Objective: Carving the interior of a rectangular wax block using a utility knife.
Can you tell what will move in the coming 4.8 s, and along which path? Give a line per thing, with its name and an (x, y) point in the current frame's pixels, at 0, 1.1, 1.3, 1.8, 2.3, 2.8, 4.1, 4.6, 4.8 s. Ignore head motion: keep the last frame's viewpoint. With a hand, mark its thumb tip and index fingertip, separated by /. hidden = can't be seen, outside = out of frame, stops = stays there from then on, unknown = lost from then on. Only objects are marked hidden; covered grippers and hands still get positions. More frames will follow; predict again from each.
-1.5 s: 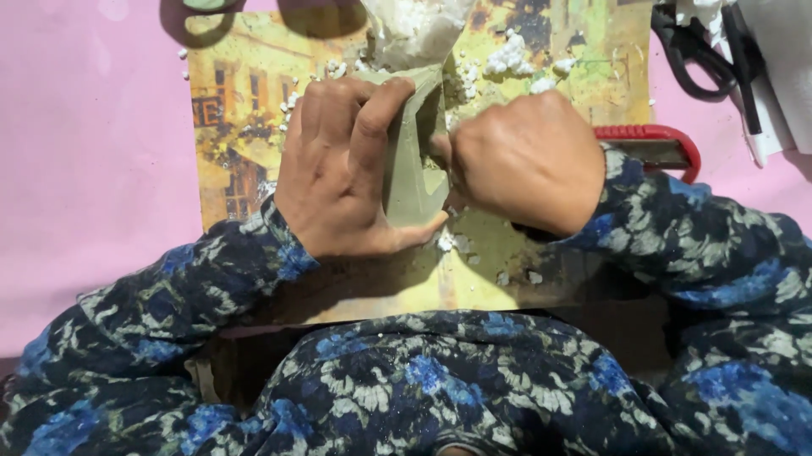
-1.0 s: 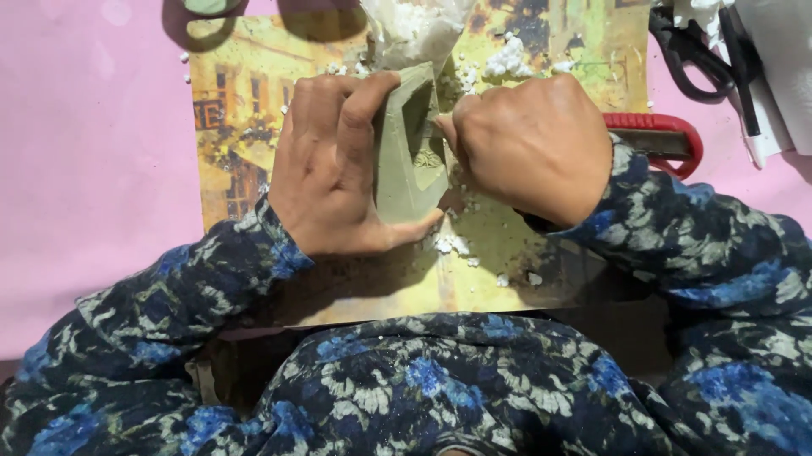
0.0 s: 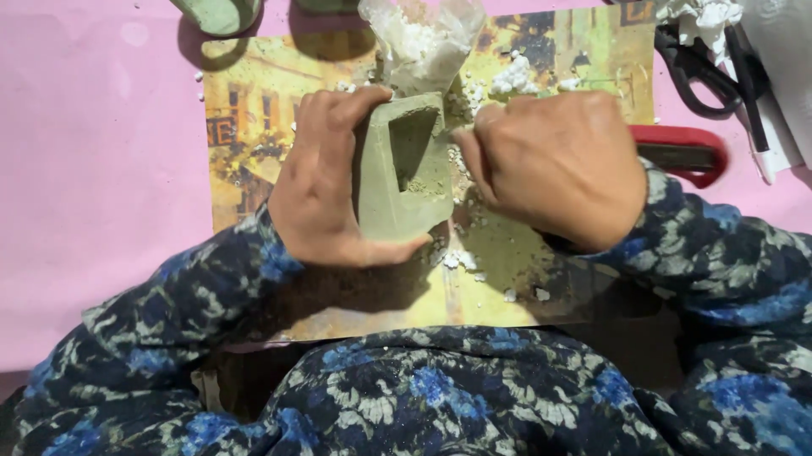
hollow grey-green wax block: (403, 165) (412, 163) (402, 160) (394, 180) (392, 167) (388, 177) (400, 182) stops
red utility knife: (662, 147) (675, 170) (705, 140) (741, 142) (483, 136) (454, 177) (587, 85) (596, 62) (570, 82)
left hand: (418, 238)/(383, 96) (439, 224)/(390, 92) (415, 218)/(380, 76) (373, 253)/(387, 118) (387, 238)/(379, 95) (389, 239)/(396, 100) (407, 229)/(418, 96) stops
right hand: (456, 139)/(506, 155) (463, 125)/(529, 153) (480, 94)/(538, 125) (518, 150)/(568, 163) (509, 162)/(554, 158) (499, 205)/(506, 182) (465, 196)/(495, 190) (481, 211)/(519, 207) (471, 200)/(494, 193)

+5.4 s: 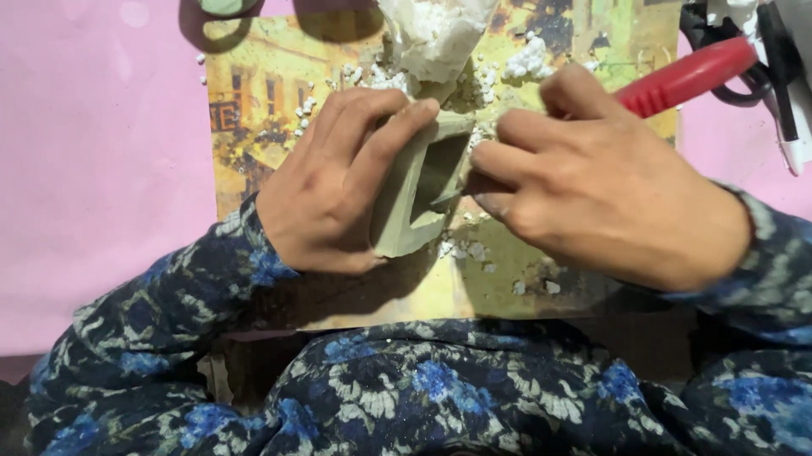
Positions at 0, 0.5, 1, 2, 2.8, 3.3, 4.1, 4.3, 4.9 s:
hollow grey-green wax block: (414, 182) (407, 116) (421, 161) (369, 177) (377, 166) (378, 173) (378, 167) stops
red utility knife: (652, 94) (487, 125) (739, 129) (649, 124) (626, 142) (633, 149) (616, 174) (613, 160) (622, 163)
left hand: (416, 226)/(430, 99) (424, 182)/(408, 116) (431, 241)/(432, 58) (376, 235)/(348, 106) (377, 222)/(372, 100) (380, 224)/(373, 103) (370, 232)/(365, 97) (374, 229)/(368, 96) (376, 230)/(367, 102)
right hand: (520, 210)/(537, 201) (564, 150)/(549, 118) (512, 170)/(523, 148) (466, 163)/(499, 154) (444, 134)/(487, 150) (447, 150)/(490, 171) (443, 172)/(488, 197) (441, 125)/(483, 156) (445, 141)/(488, 172)

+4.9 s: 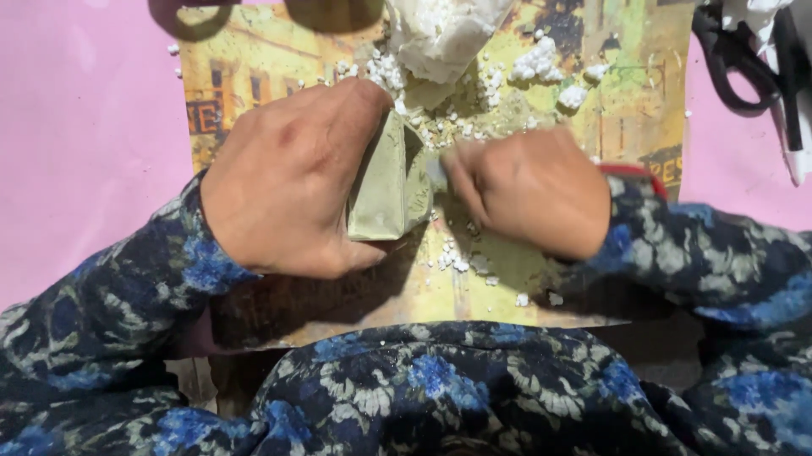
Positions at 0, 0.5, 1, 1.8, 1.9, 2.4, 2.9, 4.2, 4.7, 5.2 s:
red utility knife: (624, 175) (619, 183) (610, 188) (615, 179) (610, 161) (608, 165) (621, 183) (610, 192) (612, 190) (612, 182)
right hand: (449, 150)/(490, 181) (442, 163)/(491, 193) (436, 177)/(482, 202) (441, 177)/(485, 201) (443, 143)/(485, 170) (438, 159)/(481, 184) (437, 191)/(482, 205) (436, 181)/(477, 198) (436, 185)/(479, 201) (439, 166)/(479, 186)

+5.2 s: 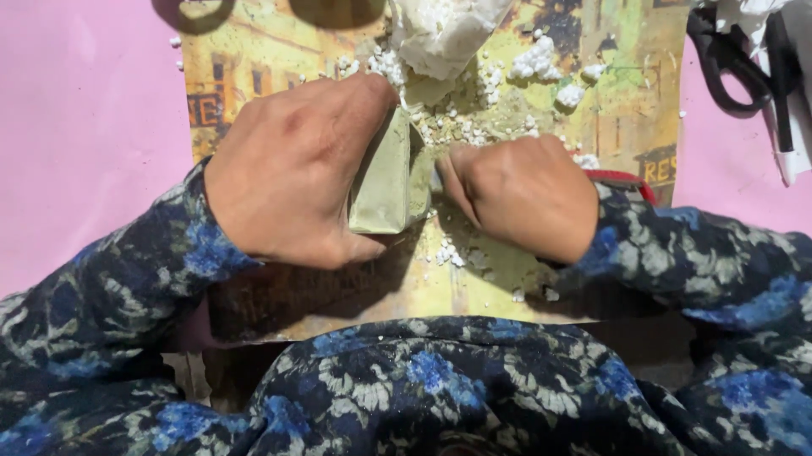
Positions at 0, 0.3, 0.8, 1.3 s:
red utility knife: (614, 181) (614, 177) (629, 184) (654, 177)
left hand: (381, 235)/(385, 104) (387, 228)/(380, 111) (382, 236)/(380, 116) (386, 236)/(382, 124)
right hand: (441, 162)/(480, 183) (443, 154)/(480, 174) (449, 187)/(499, 210) (463, 208)/(499, 191)

